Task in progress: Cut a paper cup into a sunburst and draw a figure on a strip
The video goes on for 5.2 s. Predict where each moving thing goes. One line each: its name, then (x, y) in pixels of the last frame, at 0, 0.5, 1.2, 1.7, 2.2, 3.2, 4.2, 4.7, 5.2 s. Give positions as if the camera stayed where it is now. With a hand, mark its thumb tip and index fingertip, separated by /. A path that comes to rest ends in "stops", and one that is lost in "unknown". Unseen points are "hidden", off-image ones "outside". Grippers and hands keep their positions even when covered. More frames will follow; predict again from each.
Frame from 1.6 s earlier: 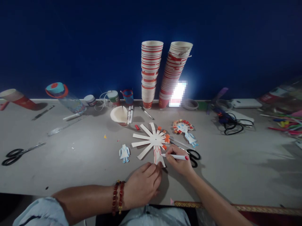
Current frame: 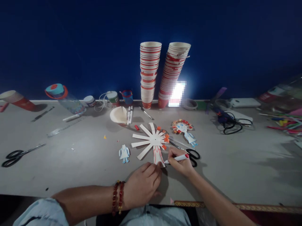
white marker with red end: (177, 159) (178, 159) (181, 158) (180, 158) (179, 158) (174, 164) stops
left hand: (161, 194)/(162, 170) (161, 195)/(161, 170) (162, 197)/(162, 176) (164, 202)/(163, 177) stops
right hand: (169, 157)/(173, 162) (169, 158)/(173, 163) (171, 156)/(173, 160) (169, 156)/(171, 160) (167, 157)/(170, 158) (166, 163)/(166, 167) stops

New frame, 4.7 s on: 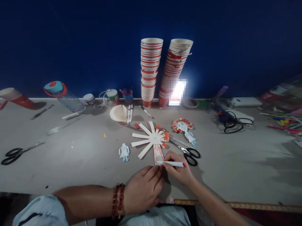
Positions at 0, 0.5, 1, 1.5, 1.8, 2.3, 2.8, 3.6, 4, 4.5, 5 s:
white marker with red end: (173, 163) (173, 163) (173, 164) (173, 163) (174, 163) (175, 163) (176, 162) (180, 162) stops
right hand: (165, 163)/(165, 165) (166, 163)/(166, 165) (165, 162)/(165, 165) (166, 162)/(167, 166) (167, 161)/(168, 166) (168, 160)/(169, 165) (170, 160)/(171, 165) (173, 159)/(174, 165) stops

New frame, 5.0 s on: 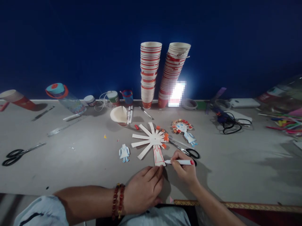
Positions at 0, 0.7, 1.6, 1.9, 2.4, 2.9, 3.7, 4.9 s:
white marker with red end: (180, 162) (178, 163) (177, 163) (175, 165) (177, 164) (176, 172) (178, 165) (173, 166)
left hand: (163, 202)/(163, 175) (163, 202)/(164, 175) (156, 204)/(157, 178) (159, 207)/(159, 176) (160, 209)/(159, 176) (152, 181)/(157, 173) (164, 164)/(162, 162) (164, 157)/(166, 163)
right hand: (172, 159)/(174, 165) (169, 160)/(169, 164) (167, 161)/(169, 165) (166, 162)/(168, 166) (167, 160)/(167, 164) (169, 169)/(165, 162) (168, 159)/(169, 158) (164, 160)/(167, 159)

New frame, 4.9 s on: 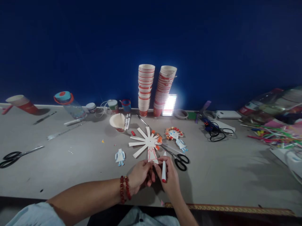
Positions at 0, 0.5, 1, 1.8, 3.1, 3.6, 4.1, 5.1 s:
left hand: (156, 159)/(158, 167) (156, 163)/(157, 169) (156, 165)/(158, 172) (151, 163)/(151, 172) (144, 164)/(144, 172) (148, 193)/(152, 172) (155, 200)/(154, 173) (154, 207)/(154, 175)
right hand: (157, 163)/(159, 161) (157, 164)/(158, 163) (157, 164)/(159, 166) (159, 167)/(160, 169) (157, 166)/(158, 166) stops

